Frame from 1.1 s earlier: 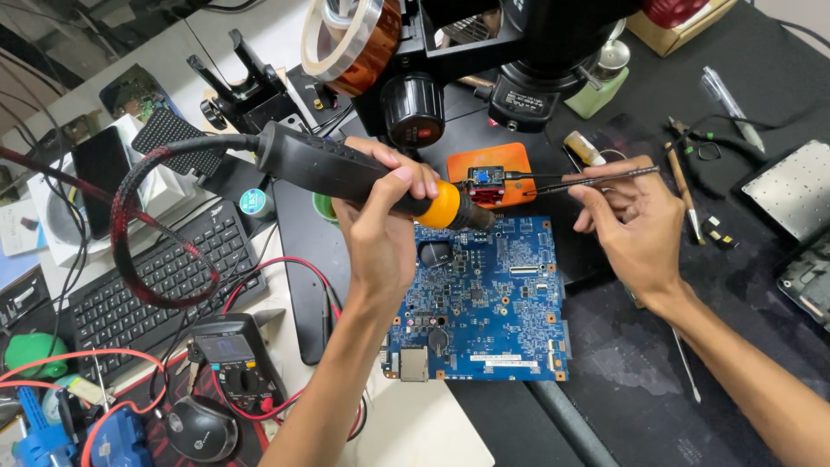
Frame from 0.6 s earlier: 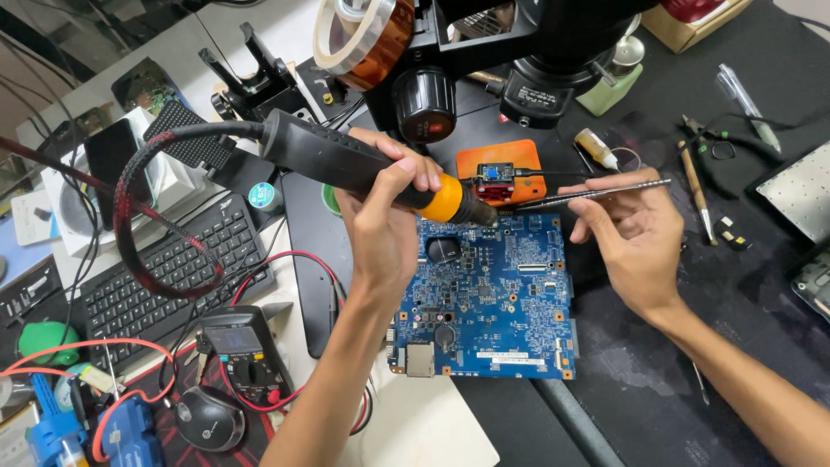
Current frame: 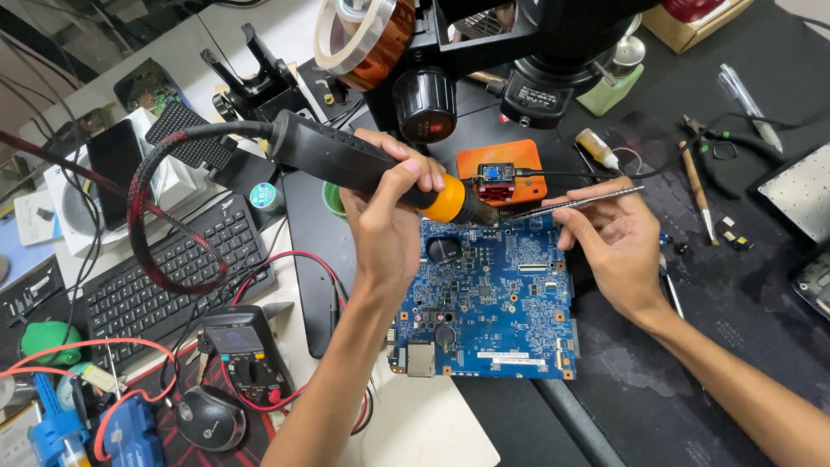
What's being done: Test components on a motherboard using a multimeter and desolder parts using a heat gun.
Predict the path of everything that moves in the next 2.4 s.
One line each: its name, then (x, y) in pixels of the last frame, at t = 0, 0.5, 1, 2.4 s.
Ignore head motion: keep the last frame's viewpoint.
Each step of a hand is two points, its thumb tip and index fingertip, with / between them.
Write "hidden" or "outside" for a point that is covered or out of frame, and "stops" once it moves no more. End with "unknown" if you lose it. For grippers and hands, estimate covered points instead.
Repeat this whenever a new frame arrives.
right hand: (566, 214)/(574, 197) (557, 214)/(567, 198) (556, 218)/(565, 200) (552, 221)/(557, 203)

